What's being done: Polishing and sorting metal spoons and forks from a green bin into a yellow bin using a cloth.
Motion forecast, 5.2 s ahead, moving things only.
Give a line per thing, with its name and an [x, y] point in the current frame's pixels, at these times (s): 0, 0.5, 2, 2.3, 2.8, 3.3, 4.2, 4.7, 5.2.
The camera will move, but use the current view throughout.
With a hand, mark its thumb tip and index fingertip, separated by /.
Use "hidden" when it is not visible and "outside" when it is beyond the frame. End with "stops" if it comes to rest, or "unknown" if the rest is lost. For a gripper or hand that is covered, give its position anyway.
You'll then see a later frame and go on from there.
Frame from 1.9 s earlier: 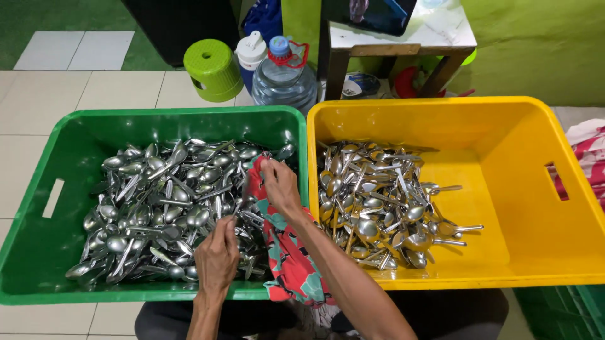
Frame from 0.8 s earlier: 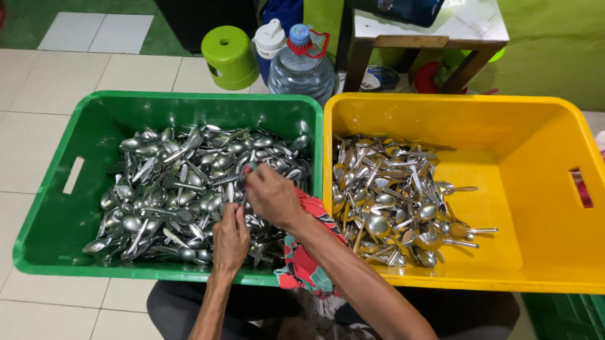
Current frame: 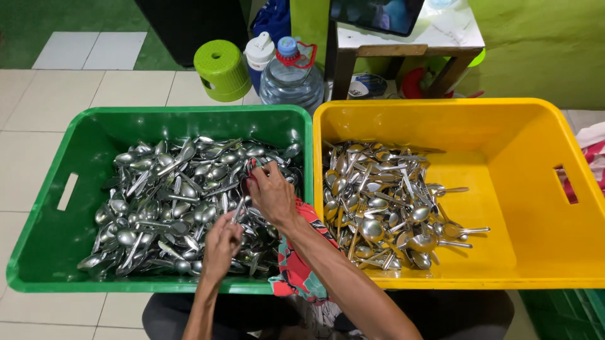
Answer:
left hand: [233, 228]/[242, 213] [233, 218]/[241, 220] [252, 200]/[241, 192] [269, 234]/[272, 224] [205, 171]/[233, 176] [154, 164]/[163, 156] [202, 185]/[215, 176] [168, 172]/[184, 167] [187, 176]/[195, 167]
right hand: [251, 180]/[253, 174] [241, 200]/[233, 190] [255, 168]/[253, 173] [266, 166]/[259, 175] [235, 204]/[232, 208] [241, 198]/[236, 205] [233, 225]/[222, 214] [229, 210]/[235, 209] [237, 195]/[226, 192]

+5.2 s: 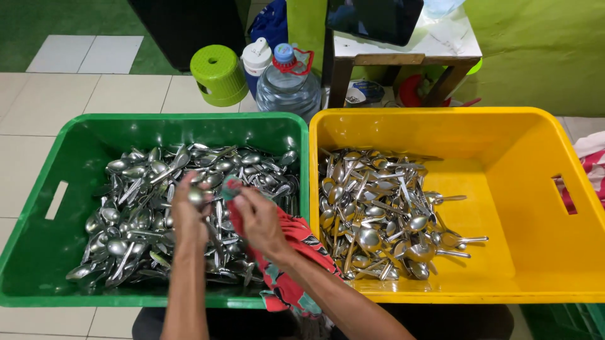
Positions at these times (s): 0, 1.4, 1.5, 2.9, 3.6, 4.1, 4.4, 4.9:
left hand: [182, 181]/[191, 171] [226, 194]/[231, 185] [231, 192]/[241, 184] [172, 187]/[195, 190] [204, 193]/[222, 186] [224, 231]/[240, 232] [227, 239]/[230, 231] [230, 247]/[228, 231]
right hand: [232, 201]/[222, 198] [239, 203]/[243, 199] [236, 208]/[240, 207] [218, 234]/[213, 232] [243, 208]/[237, 210] [250, 193]/[247, 186] [229, 213]/[225, 203] [239, 197]/[233, 188]

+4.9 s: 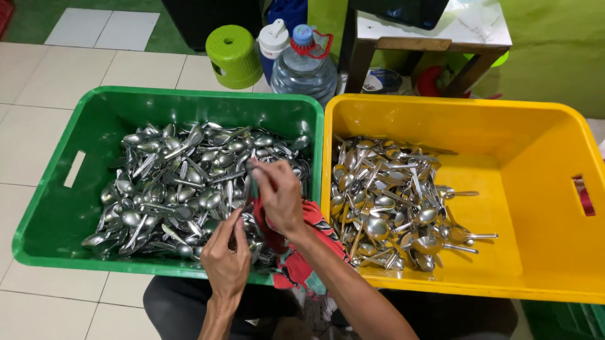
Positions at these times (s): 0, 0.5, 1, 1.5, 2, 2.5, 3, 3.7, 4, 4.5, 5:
metal spoon: hidden hidden hidden hidden hidden hidden hidden hidden [217, 205] [242, 180] [241, 179]
left hand: [240, 226]/[239, 209] [231, 178]/[251, 177] [194, 134]/[211, 119] [234, 220]/[247, 217] [248, 209]/[252, 189] [327, 275]/[328, 260] [287, 246]/[280, 248] [229, 160]/[224, 158] [216, 217]/[217, 216] [235, 198]/[238, 203] [234, 200]/[242, 211]
right hand: [251, 176]/[245, 168] [239, 202]/[247, 216] [231, 224]/[235, 227] [269, 159]/[270, 150] [287, 217]/[276, 206] [318, 168]/[311, 150] [285, 160]/[267, 154] [270, 163]/[270, 166] [268, 165]/[268, 160] [267, 160]/[268, 149] [252, 171]/[250, 160]

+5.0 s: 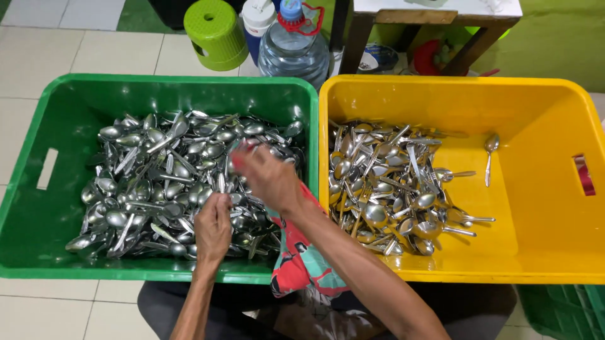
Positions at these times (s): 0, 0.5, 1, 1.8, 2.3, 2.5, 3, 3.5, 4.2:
metal spoon: [230, 175] [234, 177] [237, 175] [248, 169] [263, 151] [239, 177] [201, 179] [242, 166] [203, 171]
left hand: [223, 197]/[232, 209] [223, 199]/[233, 197] [227, 197]/[238, 199] [251, 192]/[259, 202] [259, 216]/[262, 209] [236, 158]/[245, 149] [174, 150]/[189, 141] [229, 140]/[251, 142] [169, 150]/[186, 138]
right hand: [241, 167]/[238, 155] [265, 145]/[265, 133] [249, 162]/[252, 156] [242, 169]/[247, 172] [261, 158]/[258, 163] [240, 185]/[244, 194] [236, 184]/[243, 203] [246, 171]/[240, 151] [229, 192]/[240, 193]

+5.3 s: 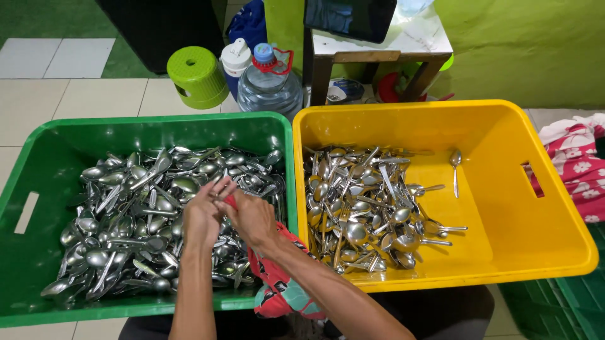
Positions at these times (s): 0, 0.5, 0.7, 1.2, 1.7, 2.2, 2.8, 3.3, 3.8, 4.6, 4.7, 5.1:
metal spoon: [219, 192] [234, 189] [234, 196] [235, 202] [242, 218] [203, 208] [208, 196] [193, 203] [220, 183] [202, 196] [193, 196] [208, 188]
left hand: [192, 184]/[212, 178] [227, 209]/[239, 210] [228, 215]/[240, 222] [235, 215]/[249, 224] [222, 178]/[240, 174] [175, 169]/[202, 168] [183, 179]/[196, 181] [166, 179]/[175, 168] [204, 180]/[229, 174] [190, 178]/[199, 169] [184, 178]/[193, 170] [187, 172]/[209, 168]
right hand: [222, 208]/[234, 205] [232, 192]/[230, 182] [239, 174]/[239, 170] [230, 200]/[231, 183] [224, 202]/[236, 213] [246, 185]/[241, 184] [229, 229]/[211, 210] [218, 217]/[229, 229] [228, 202]/[218, 176] [230, 212]/[233, 219] [243, 198]/[241, 203] [220, 218]/[203, 199]

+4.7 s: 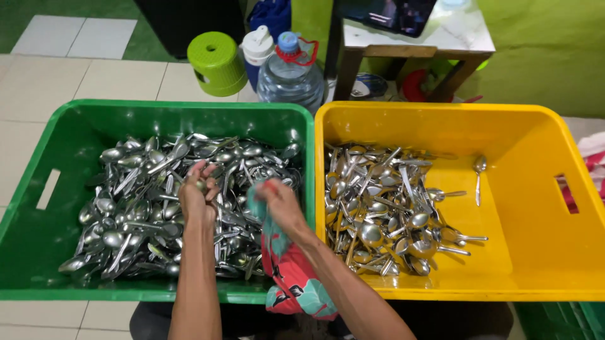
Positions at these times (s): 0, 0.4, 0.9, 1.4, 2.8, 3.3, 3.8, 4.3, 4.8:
metal spoon: [201, 187] [217, 179] [166, 176] hidden hidden hidden hidden hidden hidden
metal fork: hidden hidden hidden hidden [219, 180] [236, 209] [248, 202] [234, 193] [263, 215]
left hand: [193, 169]/[202, 161] [196, 162]/[218, 159] [119, 168]/[150, 151] [212, 191]/[203, 192] [215, 201]/[217, 197] [228, 233]/[235, 239] [239, 232]/[248, 239] [236, 214]/[243, 217] [274, 241]/[267, 226]
right hand: [252, 191]/[250, 196] [229, 211]/[213, 191] [235, 238]/[231, 225] [232, 238]/[237, 233] [246, 212]/[245, 208] [257, 175]/[251, 165] [271, 172]/[258, 174] [252, 182]/[242, 184] [256, 176]/[252, 183]

